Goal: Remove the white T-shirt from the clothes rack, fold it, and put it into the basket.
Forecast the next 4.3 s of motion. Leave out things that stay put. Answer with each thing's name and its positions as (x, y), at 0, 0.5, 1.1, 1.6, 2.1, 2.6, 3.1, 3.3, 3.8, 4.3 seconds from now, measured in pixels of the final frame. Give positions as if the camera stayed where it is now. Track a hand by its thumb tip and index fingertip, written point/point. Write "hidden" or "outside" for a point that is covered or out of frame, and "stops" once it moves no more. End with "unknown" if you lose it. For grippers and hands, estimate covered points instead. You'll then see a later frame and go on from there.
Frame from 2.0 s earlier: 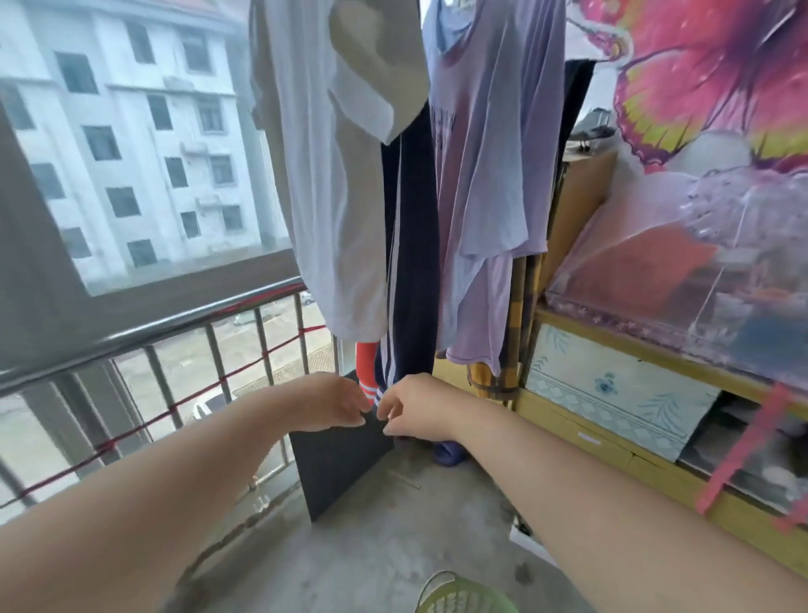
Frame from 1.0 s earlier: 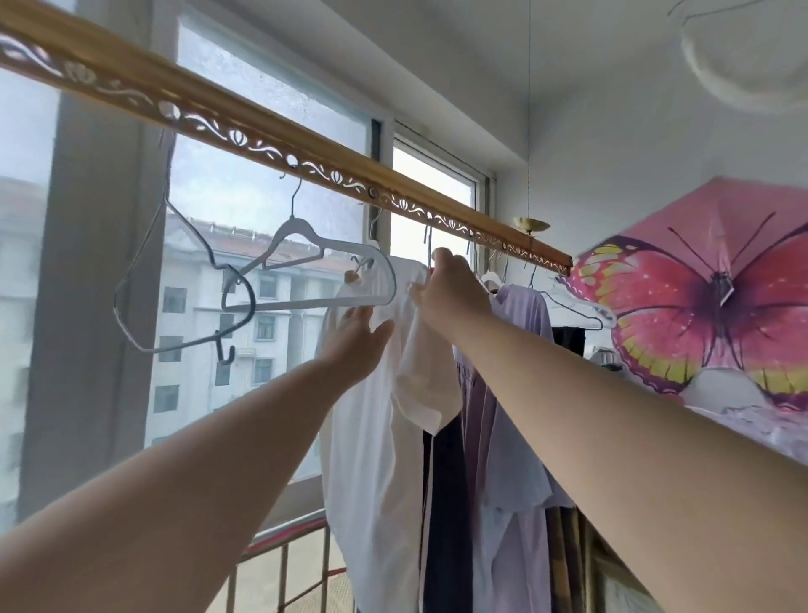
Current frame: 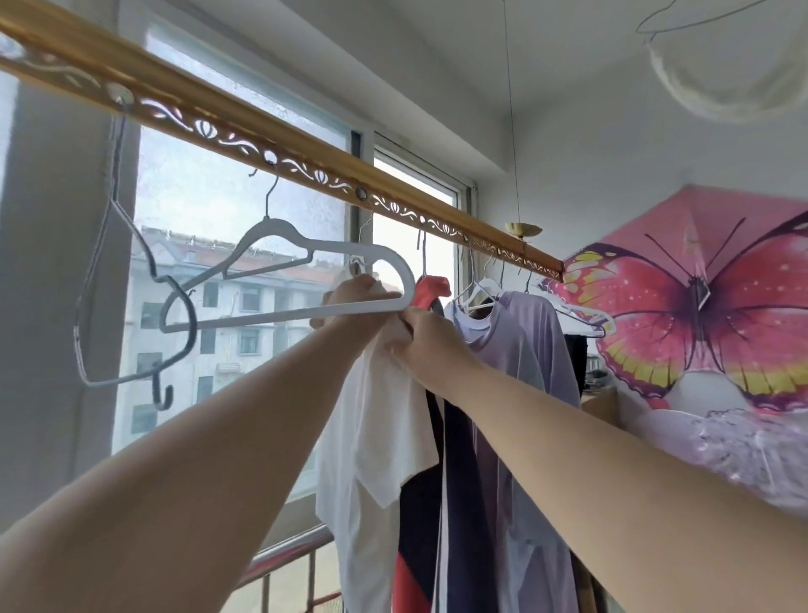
white T-shirt: (372, 436) (341, 451) (319, 427) (335, 436) (349, 441) (337, 455) (322, 548) (291, 593) outside outside
white plastic hanger: (360, 265) (351, 280) (348, 277) (356, 287) (374, 283) (370, 246) (358, 273) (356, 291) (335, 467) (335, 467)
left hand: (394, 294)/(378, 289) (365, 349)/(374, 312) (340, 386)/(386, 355) (349, 384)/(401, 368) (316, 359)/(312, 349) (332, 346)/(332, 344) (312, 401)/(305, 405) (317, 442)/(319, 447) (277, 545)/(289, 537) (266, 569)/(296, 543)
right hand: (388, 338)/(387, 319) (364, 297)/(356, 294) (374, 318)/(368, 295) (380, 335)/(387, 326) (421, 260)/(417, 266) (410, 204)/(399, 212) (406, 212)/(400, 214) (401, 261)/(398, 250) (374, 555)/(330, 562) outside

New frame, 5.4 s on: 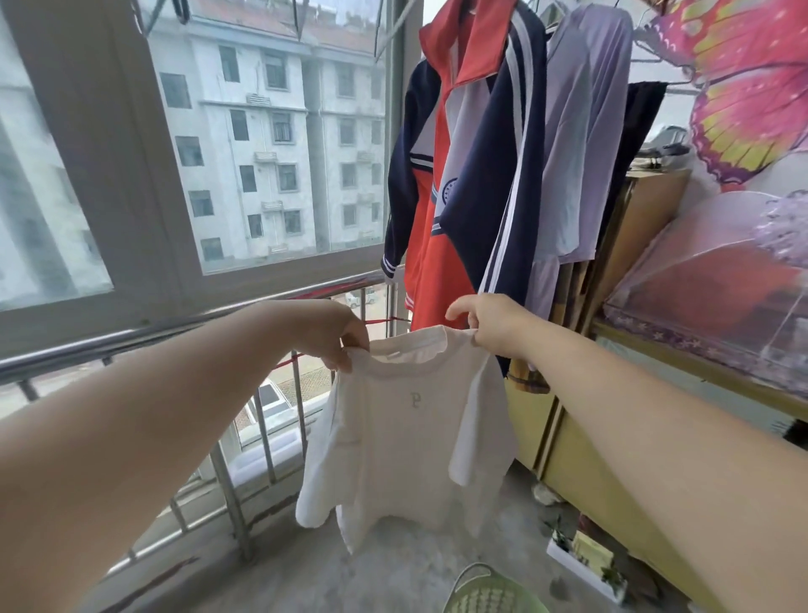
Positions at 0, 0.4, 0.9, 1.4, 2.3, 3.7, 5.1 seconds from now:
white T-shirt: (410, 430) (404, 435) (397, 430) (396, 438) (404, 430) (407, 456) (443, 450)
left hand: (347, 366)/(359, 360) (347, 356)/(355, 348) (322, 333)/(326, 344) (318, 320)/(333, 329) (377, 304)/(365, 334) (339, 357)/(368, 358) (360, 334)/(357, 371)
right hand: (470, 334)/(445, 318) (490, 329)/(477, 333) (495, 326)/(477, 337) (485, 336)/(471, 346) (453, 305)/(459, 333) (406, 345)/(417, 339) (448, 317)/(432, 343)

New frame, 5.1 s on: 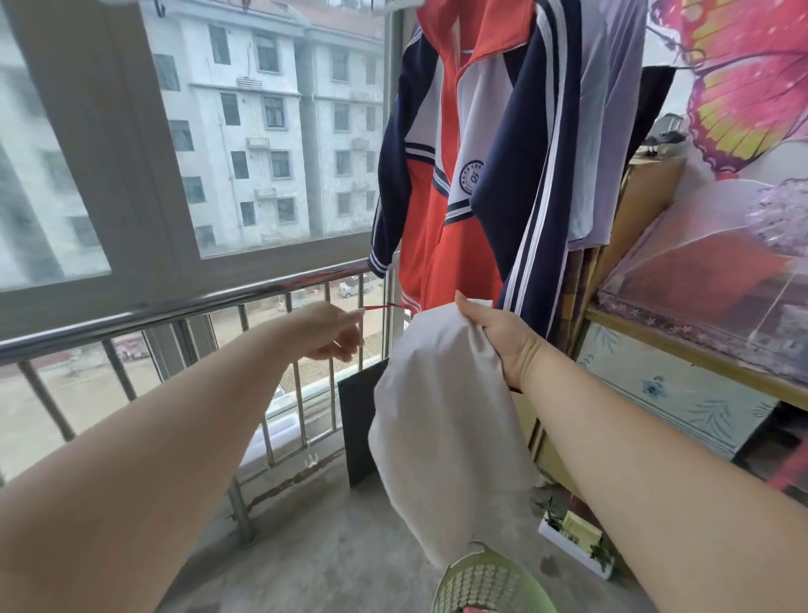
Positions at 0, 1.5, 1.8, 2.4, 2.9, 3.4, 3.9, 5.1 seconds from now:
white T-shirt: (444, 423) (416, 381) (410, 380) (424, 413) (469, 464) (525, 559) (537, 596) outside
left hand: (363, 313)/(360, 349) (370, 320)/(367, 291) (363, 339)/(378, 312) (386, 352)/(370, 356) (433, 424)/(425, 414) (478, 525)/(484, 519) (491, 568)/(497, 569) (504, 559)/(498, 544)
right hand: (450, 295)/(434, 322) (459, 304)/(481, 310) (475, 342)/(474, 323) (501, 353)/(496, 356) (545, 425)/(535, 420) (593, 540)/(583, 537) (606, 604)/(584, 594) (543, 544)/(532, 532)

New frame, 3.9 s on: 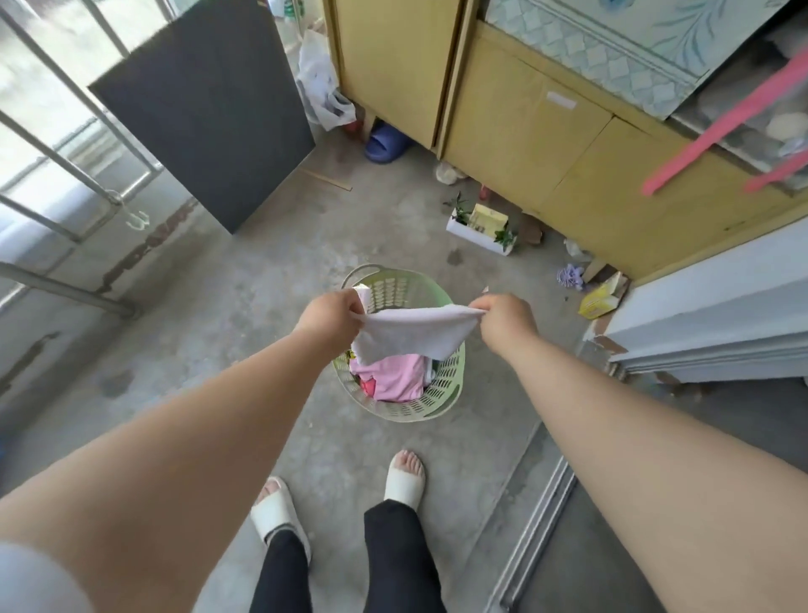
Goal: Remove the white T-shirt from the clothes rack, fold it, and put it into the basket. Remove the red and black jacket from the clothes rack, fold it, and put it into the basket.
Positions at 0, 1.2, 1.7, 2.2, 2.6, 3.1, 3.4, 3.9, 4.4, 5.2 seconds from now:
white T-shirt: (410, 331) (398, 368) (398, 368) hidden hidden hidden hidden hidden hidden hidden
left hand: (349, 320)/(359, 318) (355, 315)/(353, 293) (251, 162)/(252, 125) unknown
right hand: (491, 322)/(469, 313) (409, 284)/(398, 268) (271, 95)/(250, 84) unknown

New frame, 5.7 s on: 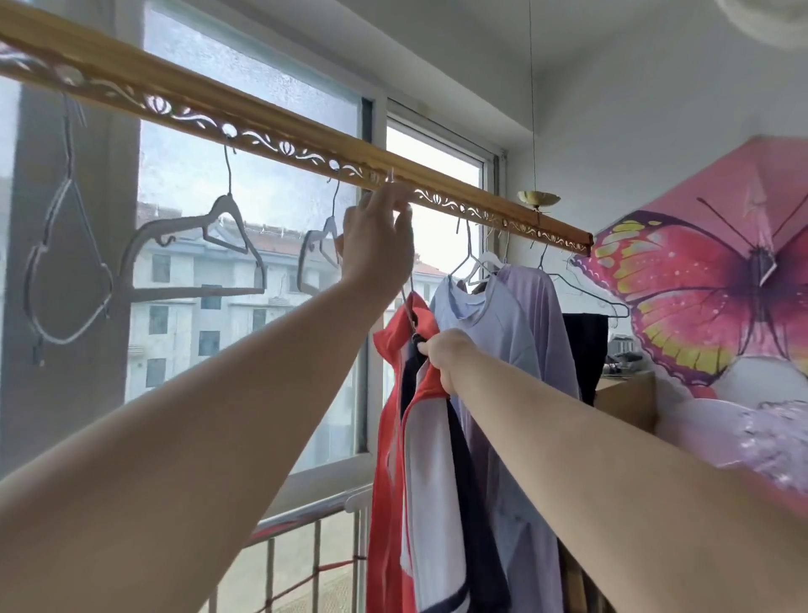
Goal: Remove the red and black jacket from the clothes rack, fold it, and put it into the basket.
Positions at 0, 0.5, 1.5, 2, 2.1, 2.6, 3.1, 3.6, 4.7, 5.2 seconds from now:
red and black jacket: (409, 478) (426, 516) outside outside outside outside outside outside outside outside
gray wire hanger: (407, 272) (408, 278) (399, 428) stops
left hand: (401, 203)/(414, 191) (419, 256)/(418, 225) (367, 507)/(358, 495) (294, 528)/(294, 538) (266, 542)/(277, 545) (280, 525)/(289, 540) (303, 550)/(298, 566) (328, 571)/(328, 582) (321, 580)/(296, 573) (339, 533)/(329, 536)

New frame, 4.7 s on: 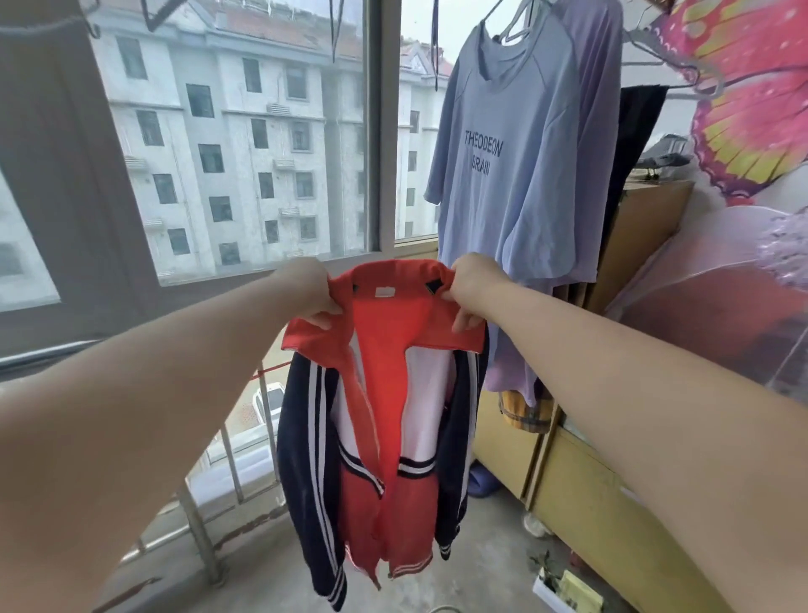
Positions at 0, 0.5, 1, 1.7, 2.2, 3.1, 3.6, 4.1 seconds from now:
red and black jacket: (383, 411) (391, 414) (388, 433) (391, 411) (380, 432) (398, 352) (411, 378) (419, 359)
left hand: (341, 315)/(319, 310) (355, 282)/(346, 286) (368, 269)/(370, 288) (395, 312)/(392, 284) (399, 291)/(405, 265) (371, 377)/(361, 330) (382, 378)/(389, 368) (396, 391)/(402, 367)
right hand: (449, 293)/(450, 300) (445, 288)/(448, 291) (410, 278)/(408, 285) (383, 288)/(394, 278) (387, 320)/(392, 302) (401, 229)/(408, 215) (417, 197)/(432, 195) (420, 175)/(434, 173)

